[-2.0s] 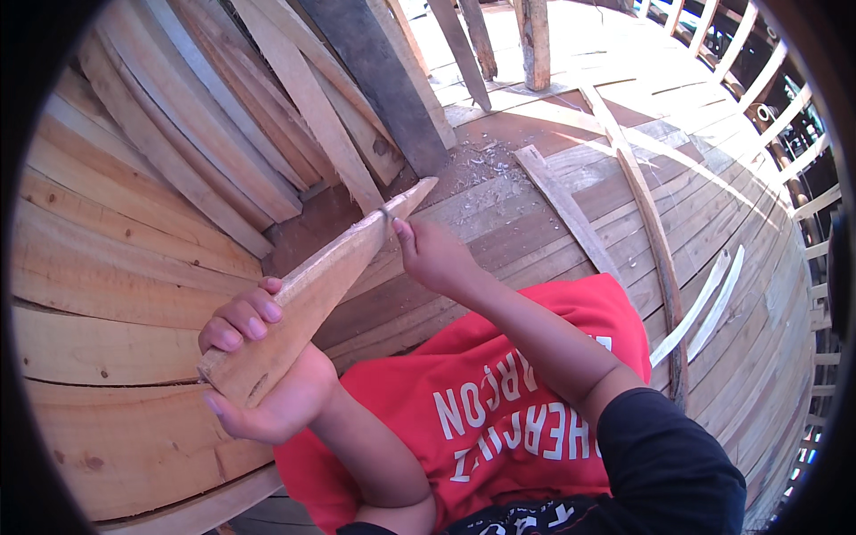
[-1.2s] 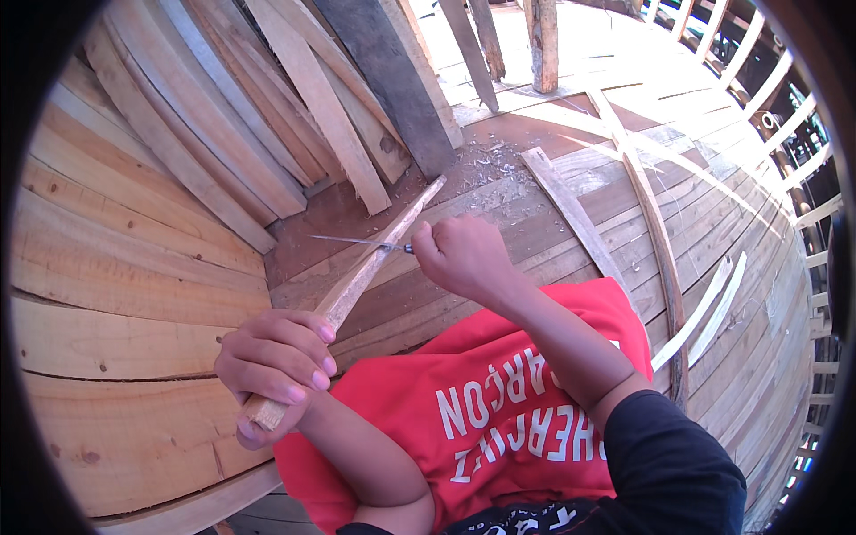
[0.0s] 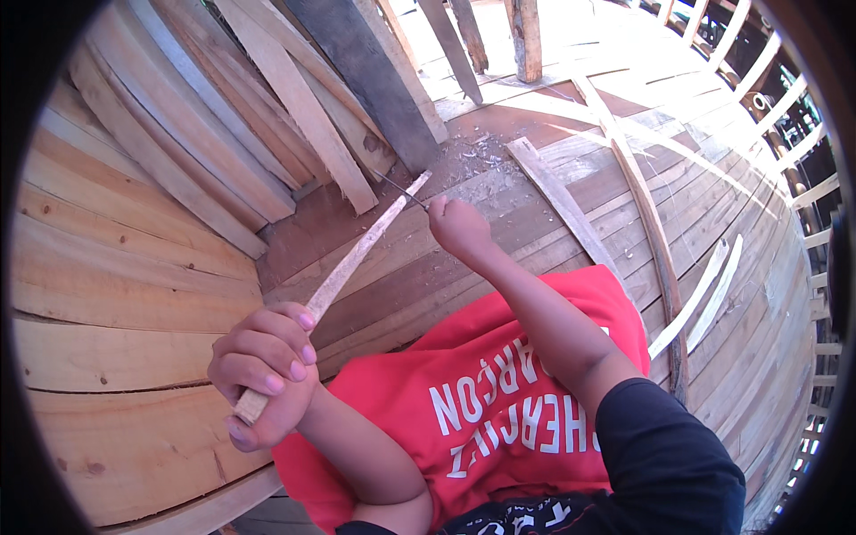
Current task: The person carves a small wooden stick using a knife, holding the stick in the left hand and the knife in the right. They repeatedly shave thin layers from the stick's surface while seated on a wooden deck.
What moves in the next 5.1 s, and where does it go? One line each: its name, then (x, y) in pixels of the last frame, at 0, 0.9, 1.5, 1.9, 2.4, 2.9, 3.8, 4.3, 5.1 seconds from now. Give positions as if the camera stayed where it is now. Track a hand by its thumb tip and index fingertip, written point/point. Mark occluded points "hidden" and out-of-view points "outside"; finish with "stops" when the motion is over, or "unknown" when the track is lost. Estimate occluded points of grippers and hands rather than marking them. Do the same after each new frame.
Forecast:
tapered wooden stick: (342, 272) (357, 248) (365, 249) (344, 260) (346, 262) (346, 253) (352, 251) stops
small steel knife: (408, 195) (425, 173) (409, 174) (383, 188) (372, 188) (406, 179) (407, 173) (387, 183) (377, 188)
left hand: (236, 436)/(281, 389) (246, 357)/(283, 334) (251, 363)/(287, 342) (233, 370)/(268, 347) (236, 368)/(271, 347) (235, 359)/(268, 327) (255, 350)/(284, 312) (252, 357)/(293, 323) (262, 364)/(310, 334)
right hand: (427, 202)/(435, 228) (432, 182)/(450, 216) (419, 182)/(441, 221) (407, 193)/(432, 229) (398, 193)/(419, 235) (411, 189)/(425, 233) (408, 186)/(423, 228) (402, 194)/(427, 234) (406, 192)/(432, 230)

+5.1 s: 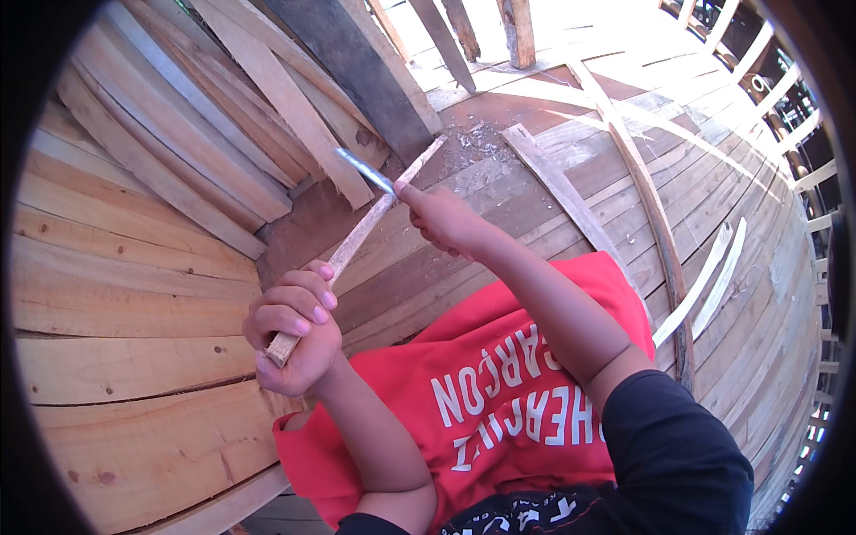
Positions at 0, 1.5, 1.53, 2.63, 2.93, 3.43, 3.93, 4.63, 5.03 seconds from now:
tapered wooden stick: (353, 243) (340, 257) stops
small steel knife: (374, 177) (383, 184) (393, 180) (364, 200) (369, 192) (363, 194) (389, 174) (366, 188) (390, 171)
left hand: (258, 364)/(306, 331) (238, 336)/(271, 349) (237, 337)/(271, 349) (240, 337)/(268, 350) (242, 331)/(271, 344) (243, 334)/(267, 343) stops
right hand: (405, 180)/(433, 219) (411, 187)/(432, 222) (410, 189)/(431, 224) (396, 196)/(415, 233) (392, 198)/(413, 237) (387, 201)/(408, 244) (398, 192)/(420, 235) (392, 198)/(415, 242) (406, 186)/(422, 228)

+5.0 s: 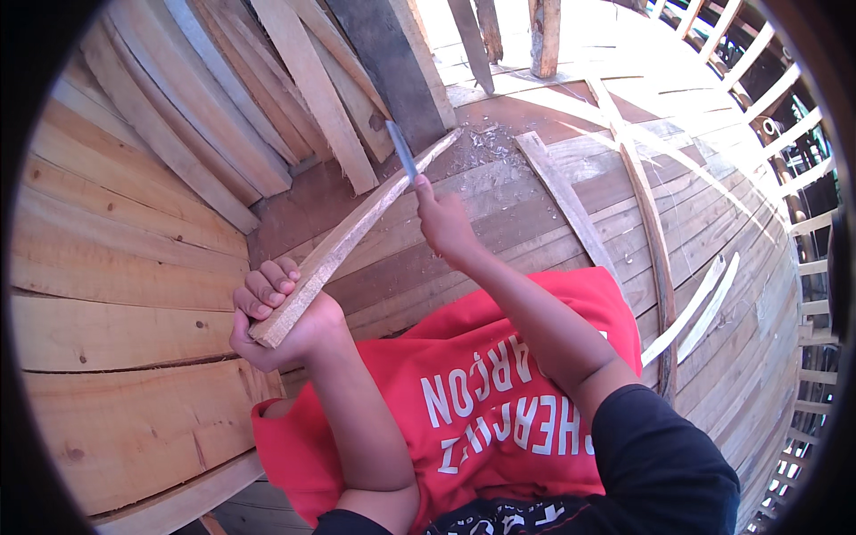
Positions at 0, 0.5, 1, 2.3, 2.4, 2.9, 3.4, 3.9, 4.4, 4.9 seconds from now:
tapered wooden stick: (346, 235) (342, 238) (346, 232) (350, 235) (355, 235) (328, 253) (333, 259) (328, 271) (338, 267) (340, 261)
small steel knife: (405, 158) (397, 163) (389, 164) (366, 176) (392, 167) (335, 254) (341, 263) (347, 257) (376, 212) (333, 254)
left hand: (241, 308)/(260, 315) (242, 306)/(258, 314) (244, 304)/(262, 311) (247, 303)/(272, 311) (247, 304)/(281, 314) (204, 332)/(257, 332) (209, 334)/(266, 337) (206, 351)/(256, 357) (218, 349)/(266, 352) (216, 341)/(263, 350)
right hand: (419, 175)/(429, 219) (412, 182)/(423, 225) (409, 176)/(421, 228) (396, 188)/(424, 231) (407, 185)/(431, 216) (363, 271)/(400, 289) (391, 244)/(409, 283) (398, 247)/(415, 287) (417, 218)/(423, 248) (392, 238)/(411, 278)

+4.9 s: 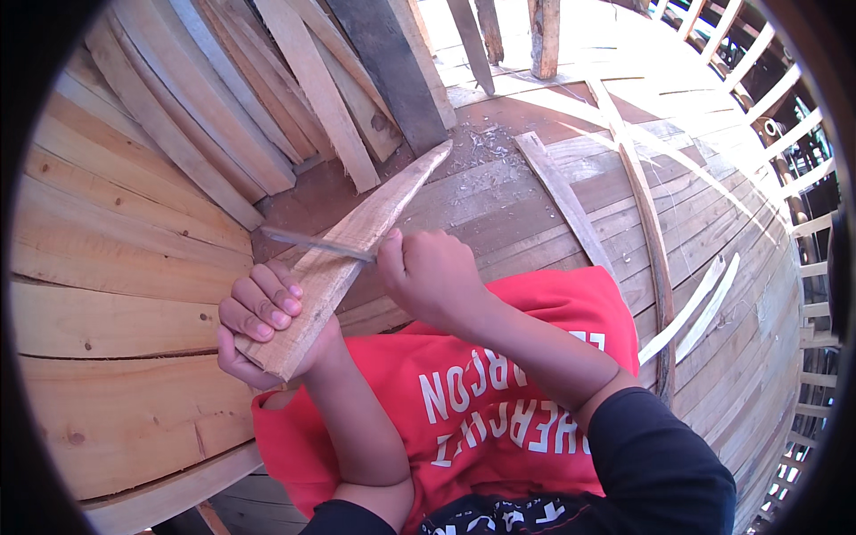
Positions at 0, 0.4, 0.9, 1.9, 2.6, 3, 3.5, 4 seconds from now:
tapered wooden stick: (342, 254) (350, 246) (352, 246) (342, 243) (342, 248) (330, 254) (320, 261) (317, 260)
small steel knife: (337, 249) (362, 229) (344, 231) (382, 206) (411, 176) (396, 193) (375, 208) (362, 227)
left hand: (221, 328)/(265, 337) (222, 319)/(264, 329) (228, 321)/(271, 332) (232, 305)/(266, 320) (223, 310)/(262, 330) (215, 317)/(257, 332) (210, 323)/(252, 341) (210, 323)/(244, 332)
right hand: (394, 234)/(412, 275) (407, 214)/(417, 251) (401, 223)/(416, 259) (422, 202)/(429, 234) (448, 186)/(457, 213) (435, 200)/(441, 230) (420, 212)/(429, 236) (401, 216)/(411, 249)

